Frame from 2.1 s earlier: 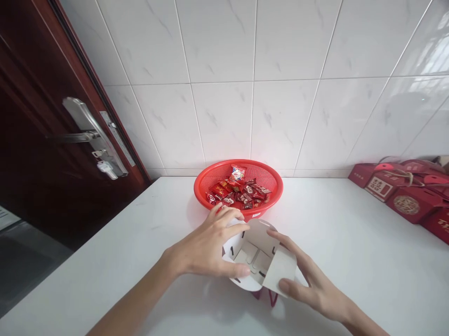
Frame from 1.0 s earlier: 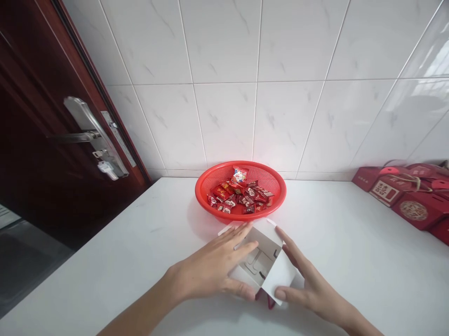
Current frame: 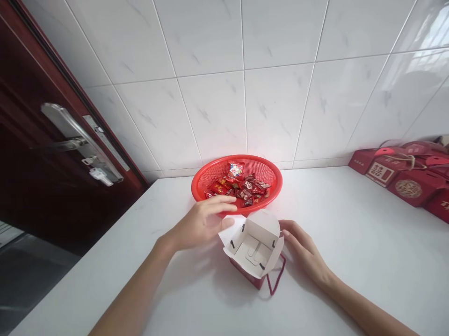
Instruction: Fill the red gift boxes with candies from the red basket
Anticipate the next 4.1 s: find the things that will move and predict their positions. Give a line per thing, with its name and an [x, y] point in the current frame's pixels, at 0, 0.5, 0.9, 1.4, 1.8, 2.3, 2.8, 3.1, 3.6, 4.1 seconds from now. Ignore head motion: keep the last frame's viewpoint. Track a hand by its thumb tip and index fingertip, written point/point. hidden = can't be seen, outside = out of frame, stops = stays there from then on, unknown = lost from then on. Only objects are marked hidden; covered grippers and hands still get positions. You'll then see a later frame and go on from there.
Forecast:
left hand: [234, 219]/[238, 211] [232, 215]/[236, 210] [234, 197]/[244, 195] [230, 193]/[242, 187] [229, 190]/[236, 190] [229, 184]/[227, 182] [229, 183]/[227, 183] [230, 173]/[229, 174] [232, 180]/[229, 180] [230, 205]/[236, 192]
right hand: [282, 228]/[274, 227] [274, 235]/[271, 239] [273, 236]/[268, 240] [273, 237]/[268, 240] [273, 238]/[270, 240] [273, 238]/[269, 238] [273, 239]/[269, 240] [273, 240]/[269, 241] [274, 241]/[269, 244] [274, 241]/[269, 246]

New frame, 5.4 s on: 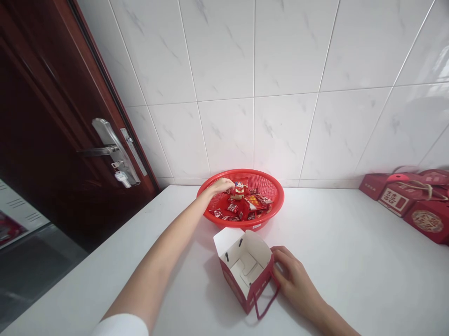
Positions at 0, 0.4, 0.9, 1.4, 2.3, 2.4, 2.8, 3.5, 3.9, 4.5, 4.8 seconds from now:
small red wrapped candy: hidden hidden hidden [262, 184] [253, 184] [254, 183] [254, 178] [246, 181] stops
right hand: [271, 261]/[268, 270] [271, 262]/[267, 272] [273, 259]/[268, 264] [265, 184]/[265, 188] [255, 174]/[259, 191] [256, 173]/[260, 191] [254, 175]/[253, 184] [246, 186]/[247, 183] [250, 186]/[250, 186] [251, 184]/[246, 180] [251, 184]/[248, 177]

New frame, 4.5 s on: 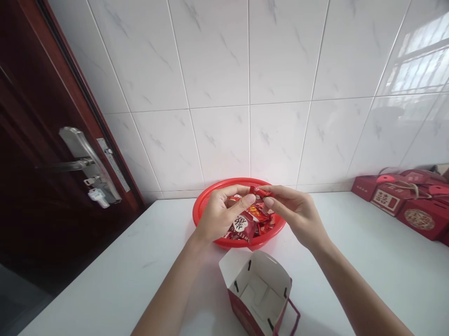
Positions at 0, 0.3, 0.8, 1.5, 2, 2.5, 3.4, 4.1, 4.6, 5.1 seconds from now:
dark red snack packet with white label: [241, 226] [242, 229] [241, 230] [238, 227] [239, 235] [233, 235] [234, 232] stops
small red wrapped candy: [257, 193] [256, 195] [258, 197] [257, 202] [257, 202] [258, 201] [256, 202] [255, 204] stops
left hand: [257, 197]/[259, 194] [266, 208]/[265, 197] [259, 196]/[266, 204] [256, 197]/[253, 215] [256, 194]/[250, 217] [255, 198]/[253, 192] [259, 209]/[263, 199] [256, 210]/[260, 200] [256, 211]/[258, 201] [254, 212]/[256, 201]
right hand: [264, 198]/[257, 194] [264, 198]/[258, 190] [265, 197]/[258, 192] [264, 198]/[258, 196] [263, 197]/[260, 198] [262, 200]/[259, 198] [258, 207]/[258, 203] [258, 209]/[256, 205] stops

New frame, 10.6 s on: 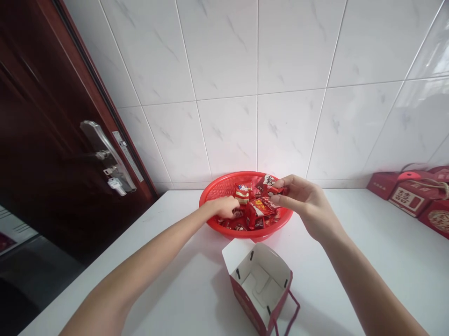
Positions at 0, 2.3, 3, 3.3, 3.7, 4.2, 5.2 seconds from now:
handful of red wrapped candies: hidden hidden [240, 204] [240, 204] [242, 205] [253, 192] [259, 194]
left hand: [235, 220]/[232, 216] [258, 236]/[266, 224] [241, 213]/[248, 193] [240, 210]/[250, 188] [238, 206]/[249, 199] [259, 197]/[257, 175] [267, 205]/[256, 182]

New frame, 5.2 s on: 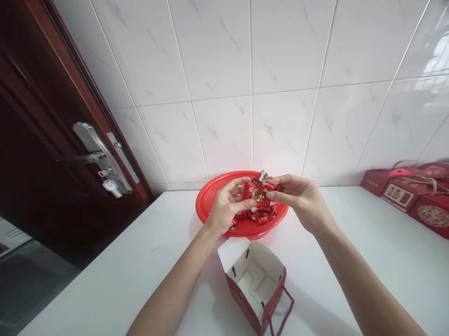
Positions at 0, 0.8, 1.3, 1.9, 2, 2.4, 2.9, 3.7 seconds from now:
dark red snack packet with white label: [266, 180] [260, 188] [258, 193] [257, 193] [257, 194] [257, 195] [251, 199] [255, 195]
handful of red wrapped candies: [253, 193] [251, 196] [245, 197] [248, 199] [248, 200] [248, 201] [241, 202] [249, 202]
left hand: [260, 203]/[250, 181] [255, 197]/[253, 185] [252, 191]/[253, 189] [251, 194]/[255, 187] [252, 195]/[257, 187] [254, 197]/[259, 190] [246, 200]/[248, 204] [256, 195]/[253, 195]
right hand: [266, 192]/[269, 185] [262, 201]/[264, 193] [271, 192]/[273, 188] [262, 208]/[262, 200] [262, 209]/[261, 201] [261, 209]/[260, 204] [266, 205]/[249, 216] [253, 205]/[261, 203]

